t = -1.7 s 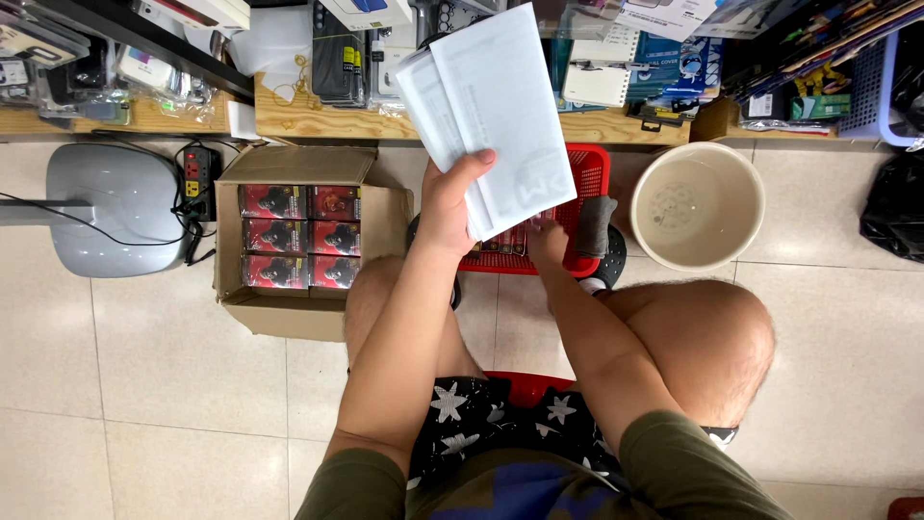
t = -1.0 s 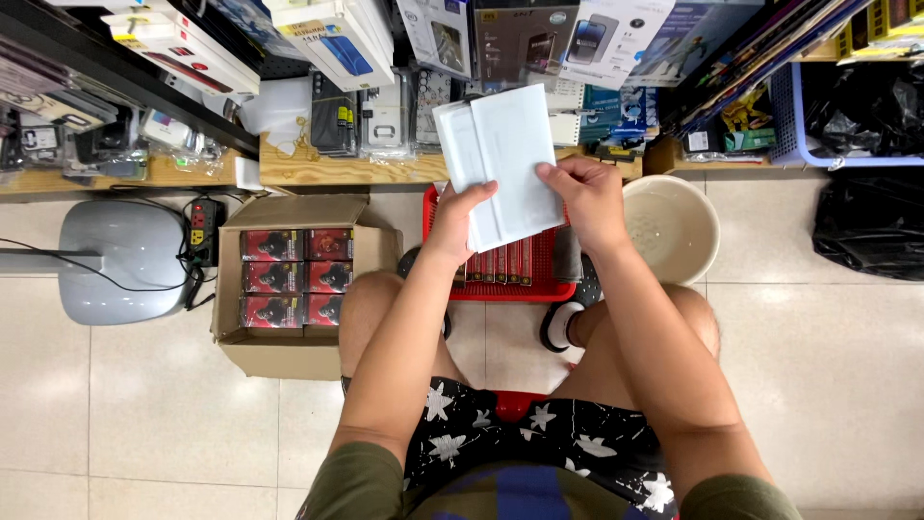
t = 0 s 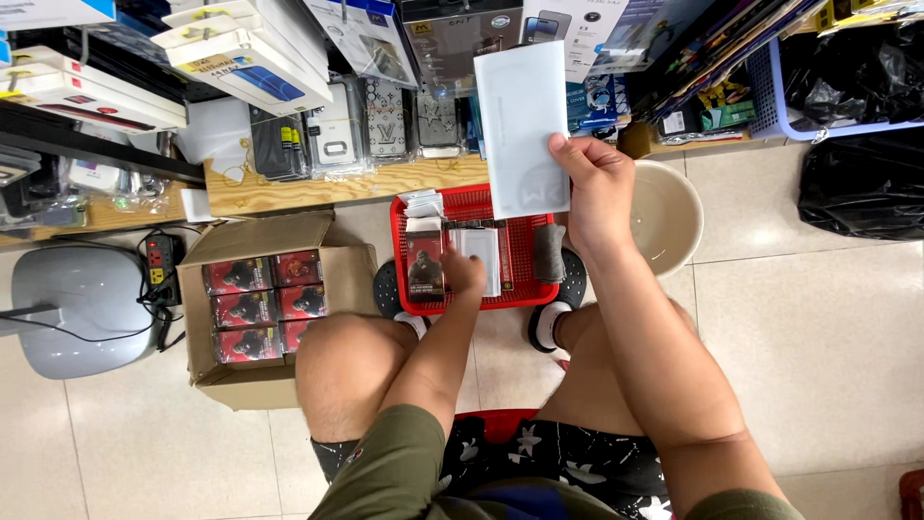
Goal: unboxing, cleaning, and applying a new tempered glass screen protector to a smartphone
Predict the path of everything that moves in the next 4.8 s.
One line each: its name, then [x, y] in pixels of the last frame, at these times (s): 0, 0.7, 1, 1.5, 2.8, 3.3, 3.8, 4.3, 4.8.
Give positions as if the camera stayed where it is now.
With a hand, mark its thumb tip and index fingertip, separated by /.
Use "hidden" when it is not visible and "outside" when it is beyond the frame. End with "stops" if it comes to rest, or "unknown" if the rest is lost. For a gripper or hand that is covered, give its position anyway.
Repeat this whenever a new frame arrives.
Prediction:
white paper sleeve: [523, 130] [419, 205] [401, 211] [424, 233] [506, 313] [450, 295] [390, 264] [397, 261] [403, 255]
white paper sleeve: [478, 260] [461, 311] stops
black tempered glass screen protector: hidden hidden hidden [404, 152] [611, 206] [490, 281] [428, 242] [434, 235] [440, 231]
small white cleaning wipe: hidden [460, 301] [454, 305] [462, 303] [575, 127] [460, 185] [502, 190] [496, 216] [500, 220]
left hand: [472, 261]/[454, 249] [414, 190]/[413, 186] [318, 190]/[421, 159] [367, 209]/[466, 193] [506, 278]/[576, 294] [441, 231]/[518, 231] [375, 221]/[458, 197] [381, 207]/[458, 186] [400, 212]/[433, 180]
right hand: [551, 137]/[553, 152] [457, 263]/[463, 275] [449, 268]/[450, 285] [471, 286]/[466, 270] [717, 144]/[611, 114] [575, 231]/[475, 179] [500, 185]/[514, 132] [496, 197]/[491, 155] [505, 202]/[498, 162]

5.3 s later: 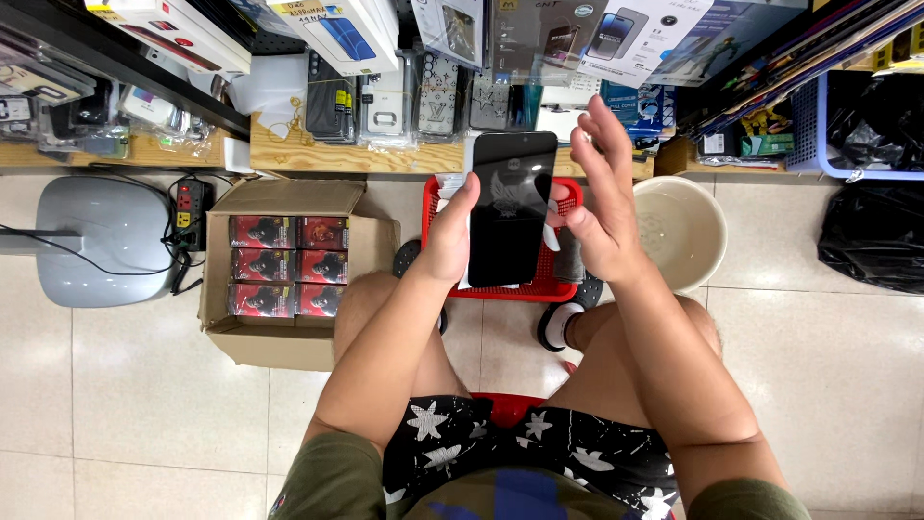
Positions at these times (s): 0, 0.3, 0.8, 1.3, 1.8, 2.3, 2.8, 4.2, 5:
white paper sleeve: [468, 217] [479, 220] [450, 213] [419, 207] [469, 235] [454, 216] [420, 188] [412, 180] [514, 187]
black tempered glass screen protector: [510, 209] [521, 218] [487, 191] [447, 164] [512, 218] [487, 201] [455, 178] [451, 169] [525, 187]
small white cleaning wipe: [553, 228] [565, 234] [536, 196] [509, 169] [552, 256] [538, 224] [511, 191] [515, 179] [537, 224]
left hand: [474, 172]/[521, 156] [486, 182]/[523, 175] [453, 157]/[504, 138] [404, 128]/[461, 115] [482, 165]/[544, 189] [464, 169]/[504, 158] [419, 140]/[476, 134] [402, 128]/[468, 115] [540, 203]/[549, 157]
right hand: [577, 204]/[574, 129] [573, 219]/[565, 137] [510, 276]/[493, 197] [500, 314]/[475, 258] [561, 229]/[564, 138] [519, 292]/[509, 205] [502, 313]/[486, 248] [461, 317]/[440, 256] [547, 233]/[547, 152]

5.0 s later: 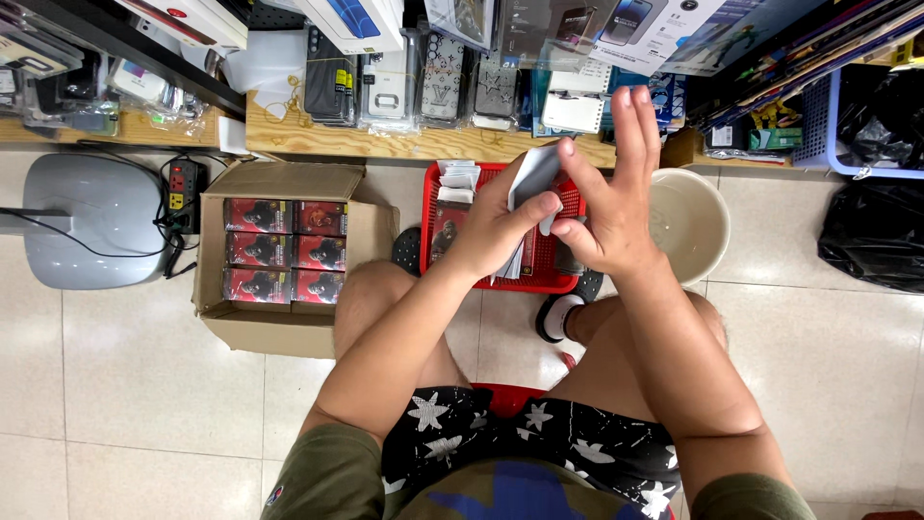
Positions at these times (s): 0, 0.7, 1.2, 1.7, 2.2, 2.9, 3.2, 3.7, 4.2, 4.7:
white paper sleeve: [527, 181] [486, 211] [486, 219] [461, 200] [435, 194] [466, 221] [496, 228] [482, 217] [468, 164] [473, 164]
black tempered glass screen protector: [539, 181] [507, 218] [512, 229] [486, 196] [463, 170] [497, 191] [527, 218] [515, 205] [499, 172] [613, 117]
small white cleaning wipe: [549, 220] [532, 236] [539, 236] [526, 189] [514, 145] [555, 187] [562, 191] [573, 198] hidden hidden
left hand: [554, 198]/[563, 150] [502, 136]/[534, 163] [514, 157]/[533, 174] [484, 131]/[509, 142] [407, 116]/[477, 111] [455, 130]/[461, 112] [499, 162]/[541, 179] [478, 161]/[542, 155] [448, 146]/[507, 104] [430, 104]/[464, 91]
right hand: [561, 229]/[565, 145] [509, 242]/[504, 168] [506, 252]/[497, 182] [471, 312]/[455, 255] [473, 313]/[451, 257] [517, 263]/[516, 188] [507, 255]/[505, 180] [557, 216]/[570, 138] [489, 234]/[553, 143] [640, 181]/[594, 89]

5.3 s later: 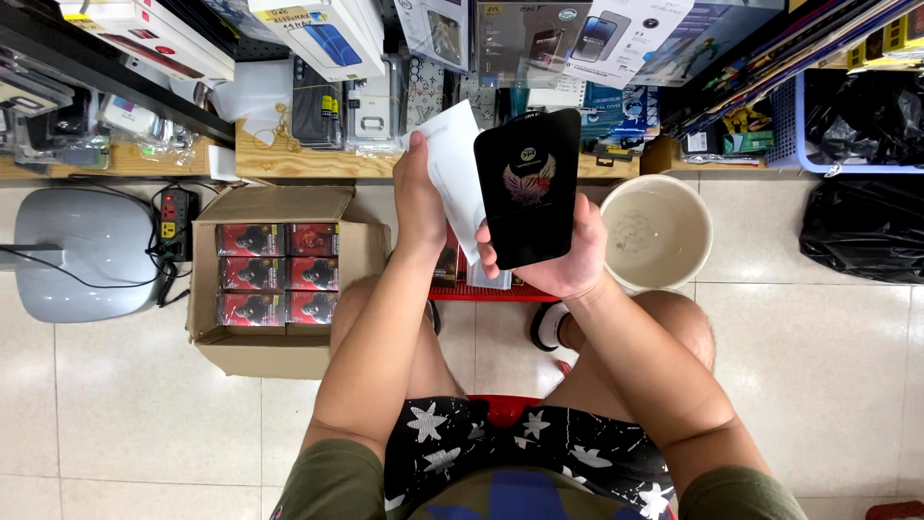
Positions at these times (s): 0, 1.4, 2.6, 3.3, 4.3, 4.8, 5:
white paper sleeve: [456, 176] [471, 193] [479, 195] [481, 195] [481, 191] stops
black tempered glass screen protector: [527, 189] [541, 188] [563, 237] [556, 223] [556, 228] [551, 236] [548, 236]
left hand: [420, 138]/[449, 145] [445, 147]/[482, 161] [448, 153]/[478, 172] [453, 153]/[484, 172] stops
right hand: [590, 197]/[492, 206] [599, 207]/[502, 209] [612, 286]/[500, 250] [615, 255]/[503, 217] [603, 274]/[495, 231] [592, 290]/[491, 241] [587, 292]/[489, 241]

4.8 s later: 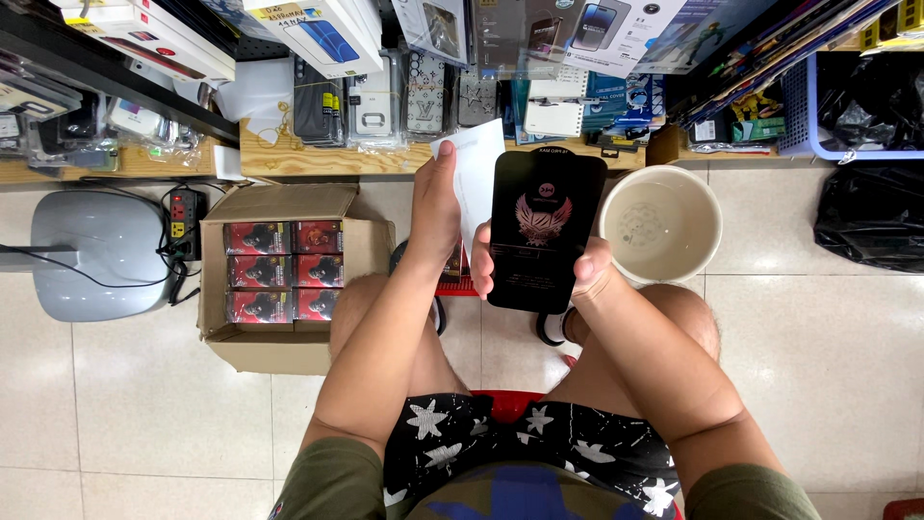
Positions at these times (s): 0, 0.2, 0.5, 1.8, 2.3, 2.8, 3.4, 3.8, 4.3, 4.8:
white paper sleeve: [475, 181] [475, 179] [475, 181] [475, 180] [475, 175] [477, 180] [473, 189] [460, 187] [482, 217] [466, 205]
black tempered glass screen protector: [544, 230] [541, 230] [543, 224] [541, 222] [538, 234] [543, 218] [515, 178] [485, 178] [460, 181] [460, 186]
left hand: [449, 152]/[480, 169] [448, 152]/[479, 169] [449, 151]/[484, 168] [450, 150]/[488, 178] [452, 153]/[485, 171] [447, 152]/[482, 169] [439, 146]/[474, 154] [446, 154]/[501, 130] [397, 130]/[468, 114] [400, 132]/[473, 125]
right hand: [588, 284]/[484, 236] [582, 286]/[482, 236] [582, 281]/[480, 228] [576, 283]/[477, 221] [573, 278]/[510, 239] [578, 275]/[478, 221] [492, 223]/[521, 148] [469, 226]/[514, 166] [523, 166]/[523, 150] [545, 150]/[542, 165]

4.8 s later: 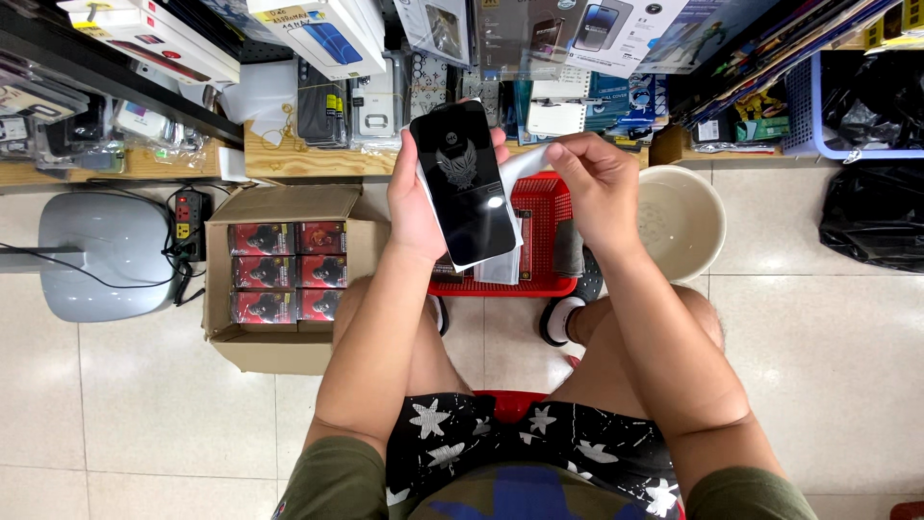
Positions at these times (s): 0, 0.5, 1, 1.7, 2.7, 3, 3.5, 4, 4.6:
white paper sleeve: [469, 202] [474, 205] [487, 240] [478, 239] [430, 160] [456, 169] [448, 168] [440, 160] hidden
black tempered glass screen protector: [463, 183] [470, 188] [497, 209] [493, 208] [473, 203] [485, 221] [479, 217] [475, 210] [488, 221]
small white cleaning wipe: [525, 163] [561, 159] [499, 173] [497, 177] [470, 212] [493, 177] [504, 170] [505, 164] [496, 170]
left hand: [404, 130]/[476, 122] [414, 129]/[488, 128] [455, 138]/[501, 158] [452, 147]/[496, 143] [418, 130]/[505, 141] [441, 156]/[502, 158] [440, 164]/[494, 157] [434, 156]/[489, 146] [459, 151]/[513, 151]
right hand: [548, 148]/[545, 163] [581, 131]/[577, 154] [483, 224]/[493, 220] [479, 219]/[490, 175] [459, 277]/[446, 211] [472, 246]/[480, 166] [484, 239]/[492, 160] [484, 229]/[490, 156] [475, 242]/[479, 165]

